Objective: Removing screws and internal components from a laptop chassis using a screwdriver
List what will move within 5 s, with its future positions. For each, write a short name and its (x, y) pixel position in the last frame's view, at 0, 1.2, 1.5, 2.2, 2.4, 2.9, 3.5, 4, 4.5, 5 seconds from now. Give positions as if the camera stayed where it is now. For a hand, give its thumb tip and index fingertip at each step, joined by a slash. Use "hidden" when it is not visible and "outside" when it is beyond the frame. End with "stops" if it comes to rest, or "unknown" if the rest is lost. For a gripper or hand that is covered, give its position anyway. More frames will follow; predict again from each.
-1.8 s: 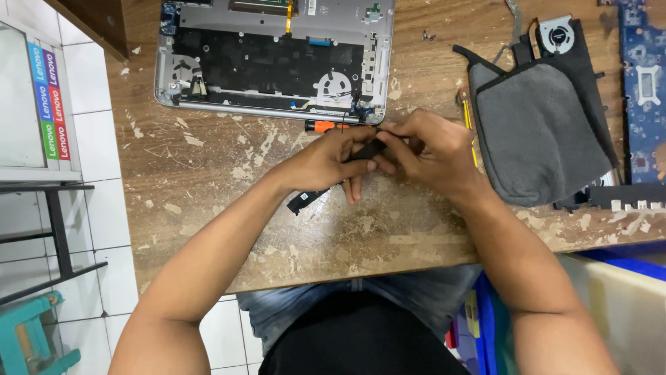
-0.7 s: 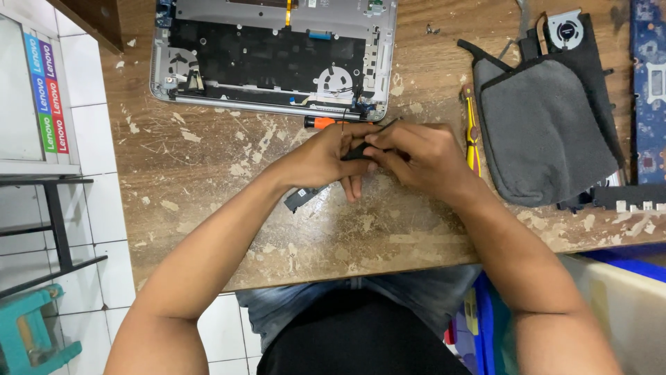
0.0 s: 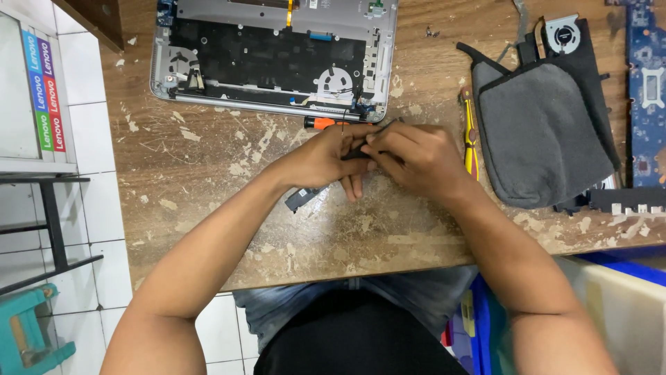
long black plastic strip with small white label: (343, 165) (344, 166) (346, 167) (346, 165) (342, 168) (310, 183) (300, 175) stops
left hand: (369, 166)/(389, 133) (369, 167)/(390, 140) (372, 168)/(391, 143) (370, 166)/(390, 151) (371, 175)/(387, 158) (317, 186)/(344, 167) (312, 181)/(341, 165) (305, 180)/(337, 173) stops
right hand: (368, 145)/(374, 152) (362, 156)/(374, 152) (365, 144)/(373, 145) (354, 154)/(364, 150) (352, 161)/(362, 156) (315, 173)/(322, 164) (308, 177)/(315, 168) (311, 164)/(318, 162) (305, 172)/(316, 172) (309, 168)/(312, 172)

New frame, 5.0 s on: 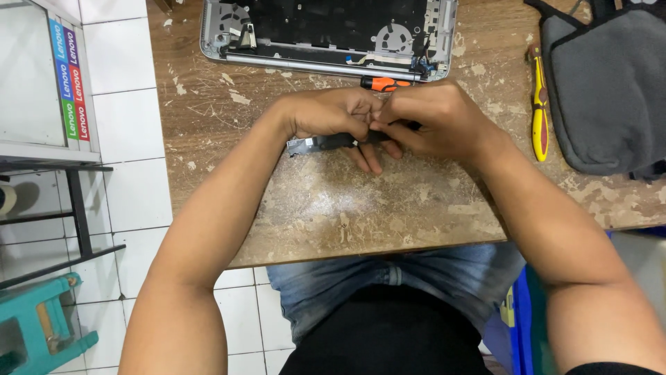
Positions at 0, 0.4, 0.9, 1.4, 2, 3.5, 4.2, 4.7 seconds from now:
left hand: (368, 141)/(394, 138) (369, 141)/(390, 140) (368, 140)/(393, 139) (370, 142)/(395, 138) (374, 141)/(400, 131) (378, 140)/(405, 136) (367, 144)/(400, 141) (367, 158)/(392, 143)
right hand: (375, 125)/(381, 127) (374, 130)/(382, 131) (376, 136)/(382, 136) (380, 121)/(384, 123) (374, 136)/(381, 131) (379, 120)/(400, 121) (378, 139)/(388, 138) (378, 133)/(385, 130)

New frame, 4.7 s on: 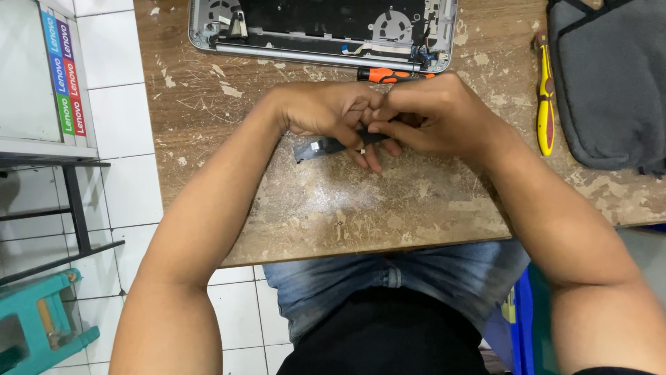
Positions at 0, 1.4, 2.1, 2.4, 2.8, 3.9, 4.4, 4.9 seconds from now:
left hand: (364, 154)/(390, 138) (361, 159)/(364, 134) (362, 161)/(387, 145) (365, 140)/(396, 135) (370, 110)/(383, 120) (369, 103)/(415, 119) (380, 88)/(400, 142) (381, 71)/(403, 140)
right hand: (375, 127)/(382, 124) (359, 139)/(366, 137) (369, 137)/(377, 140) (366, 140)/(372, 140) (359, 132)/(370, 129) (356, 138)/(381, 137) (359, 143)/(366, 133) (382, 140)/(397, 131)

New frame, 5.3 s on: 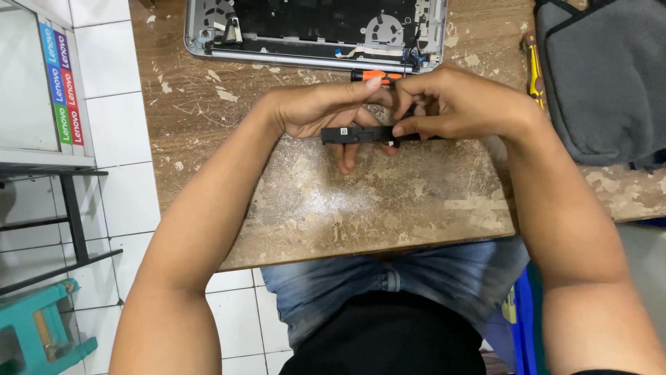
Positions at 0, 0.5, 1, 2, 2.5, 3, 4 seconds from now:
left hand: (376, 82)/(404, 124) (377, 74)/(396, 128) (376, 70)/(367, 136) (379, 71)/(367, 137) (378, 72)/(363, 136) (377, 70)/(362, 133) (379, 78)/(391, 137)
right hand: (396, 135)/(406, 127) (383, 122)/(404, 113) (357, 138)/(377, 134) (360, 142)/(377, 140) (356, 131)/(376, 133) (356, 139)/(370, 139) (367, 119)/(387, 120)

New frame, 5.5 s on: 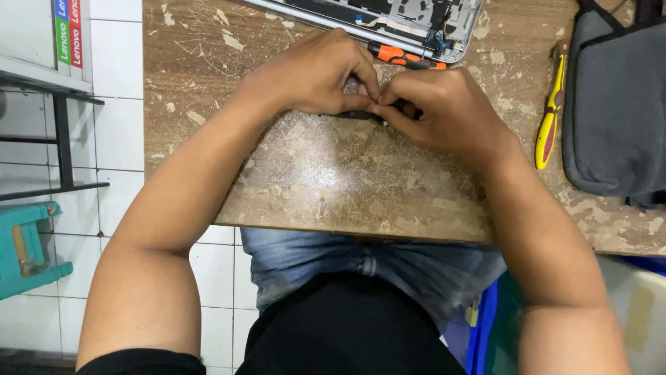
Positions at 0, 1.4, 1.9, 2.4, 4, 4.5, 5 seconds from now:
long black plastic strip with small white label: (395, 111) (396, 109) (389, 117) (387, 119) (410, 110) (415, 104) (419, 104)
left hand: (370, 110)/(379, 101) (356, 102)/(370, 110) (361, 113)/(378, 108) (360, 111)/(379, 112) unknown
right hand: (377, 108)/(389, 114) (357, 127)/(374, 124) (354, 137)/(360, 137) (350, 139)/(366, 133) (345, 136)/(354, 135) (350, 128)/(363, 131) (350, 122)/(362, 119)

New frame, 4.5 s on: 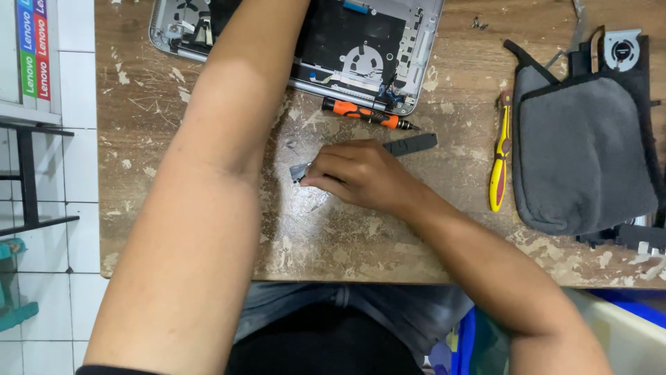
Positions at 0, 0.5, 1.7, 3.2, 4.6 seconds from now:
long black plastic strip with small white label: (364, 156) (368, 155) (359, 178) stops
right hand: (302, 180)/(315, 183) (302, 174)/(314, 171) (318, 154)/(318, 145) (321, 168)/(319, 157) (314, 174)/(313, 165)

